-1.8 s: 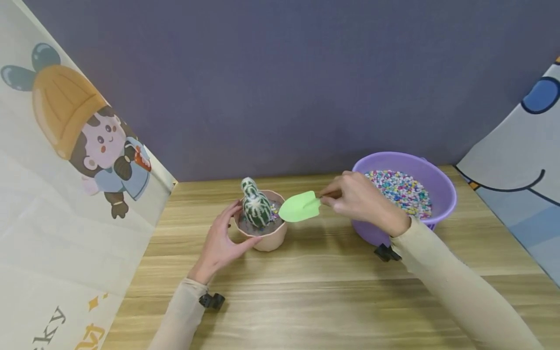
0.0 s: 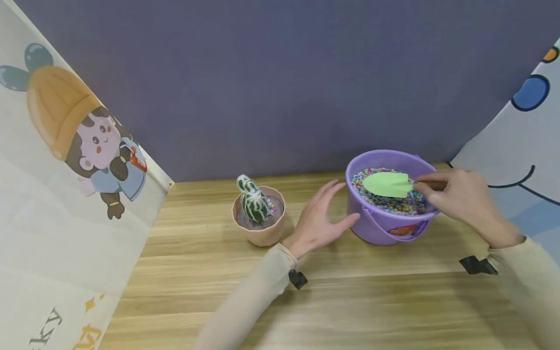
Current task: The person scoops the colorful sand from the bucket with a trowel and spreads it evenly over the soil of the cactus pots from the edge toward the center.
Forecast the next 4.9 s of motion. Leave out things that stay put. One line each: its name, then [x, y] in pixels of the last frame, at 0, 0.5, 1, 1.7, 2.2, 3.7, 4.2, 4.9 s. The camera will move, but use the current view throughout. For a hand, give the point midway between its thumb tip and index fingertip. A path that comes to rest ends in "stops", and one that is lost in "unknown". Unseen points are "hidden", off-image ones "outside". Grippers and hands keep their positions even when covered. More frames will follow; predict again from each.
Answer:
green trowel with wooden handle: [394, 185] [418, 181] [407, 191] [405, 185] [405, 186] [381, 154] [374, 173] [354, 184]
left hand: [355, 199] [363, 196] [363, 196] [363, 195] [363, 195] [350, 176] [337, 201] [311, 232]
right hand: [419, 183] [448, 181] [431, 190] [435, 184] [434, 185] [408, 151] [401, 172] [382, 182]

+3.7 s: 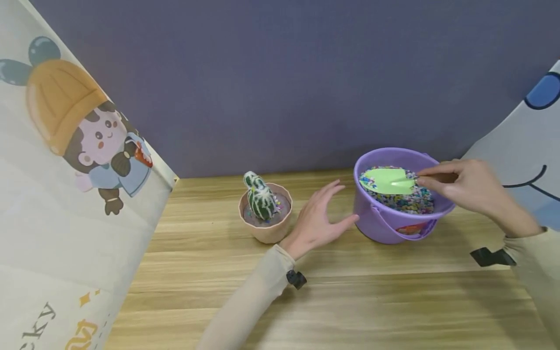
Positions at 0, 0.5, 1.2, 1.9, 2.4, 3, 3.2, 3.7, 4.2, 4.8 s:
green trowel with wooden handle: [393, 181] [380, 203] [356, 212] [332, 216] [314, 214] [298, 215] [296, 215] [295, 217] [293, 221] [293, 222]
cactus in a pink pot: [266, 212] [266, 212] [266, 212] [266, 212] [266, 212] [258, 225] [257, 225] stops
left hand: [354, 201] [335, 229] [302, 259] [245, 257] [229, 238] [239, 234] [238, 234] [239, 239] stops
right hand: [424, 181] [411, 206] [388, 216] [359, 214] [339, 210] [319, 210] [316, 209] [314, 210] [311, 214] [311, 215]

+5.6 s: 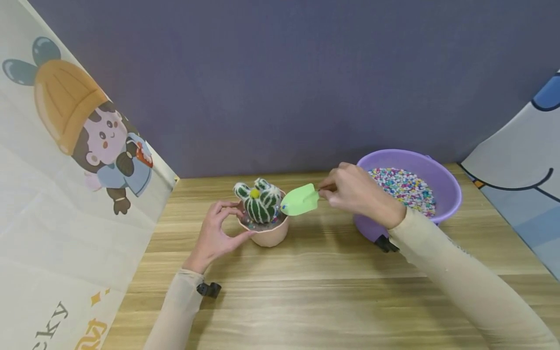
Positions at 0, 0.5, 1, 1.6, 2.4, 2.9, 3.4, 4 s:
green trowel with wooden handle: [304, 198] [303, 201] [304, 202] [309, 199] [333, 189] [356, 175] [381, 169] [403, 180]
left hand: [249, 228] [251, 230] [250, 230] [249, 225] [306, 234] [327, 225] [341, 206] [368, 202]
right hand: [322, 192] [322, 194] [323, 195] [329, 192] [355, 184] [382, 174] [410, 171] [433, 179]

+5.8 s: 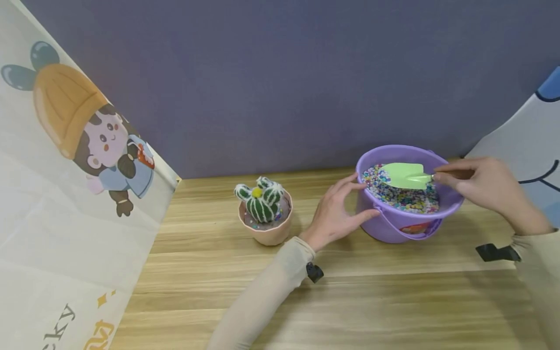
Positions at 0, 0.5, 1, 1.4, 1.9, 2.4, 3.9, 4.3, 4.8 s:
green trowel with wooden handle: [410, 176] [415, 174] [416, 176] [418, 172] [415, 171] [403, 172] [363, 181] [351, 180] [343, 182]
left hand: [378, 200] [377, 200] [376, 199] [376, 198] [365, 205] [352, 214] [286, 229] [272, 224] [255, 223]
right hand: [440, 175] [448, 175] [448, 176] [450, 173] [446, 172] [435, 174] [392, 179] [377, 177] [366, 177]

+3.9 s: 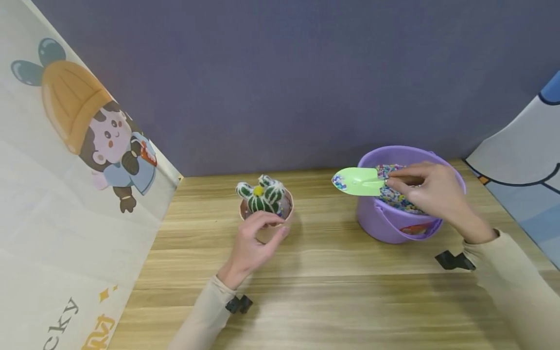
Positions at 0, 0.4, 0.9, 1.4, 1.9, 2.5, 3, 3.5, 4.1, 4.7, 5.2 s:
green trowel with wooden handle: [364, 181] [352, 180] [344, 182] [328, 184] [319, 186] [315, 190] [314, 194] [314, 195] [314, 195] [315, 196] [320, 198]
left hand: [286, 227] [273, 223] [256, 221] [250, 212] [254, 218] [258, 222] [261, 226] [261, 229] [263, 230] [266, 231] [268, 232]
right hand: [393, 180] [377, 177] [367, 177] [352, 178] [340, 179] [332, 184] [330, 187] [332, 188] [333, 188] [333, 191] [338, 189]

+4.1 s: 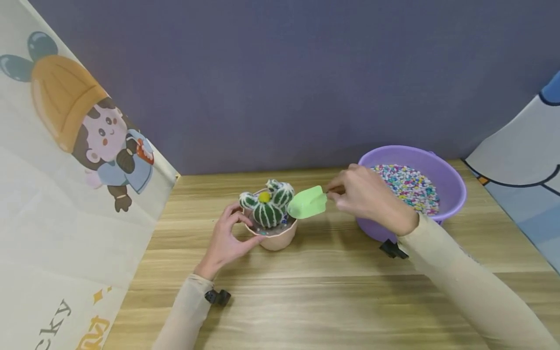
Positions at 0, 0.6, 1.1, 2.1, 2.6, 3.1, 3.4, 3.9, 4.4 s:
green trowel with wooden handle: [312, 201] [312, 202] [317, 205] [314, 198] [320, 195] [334, 192] [342, 186] [363, 175] [380, 174]
left hand: [258, 235] [261, 236] [263, 237] [257, 227] [258, 229] [283, 232] [296, 231] [322, 229] [348, 219]
right hand: [330, 194] [331, 198] [336, 196] [336, 191] [344, 188] [359, 188] [370, 184] [392, 177] [411, 178]

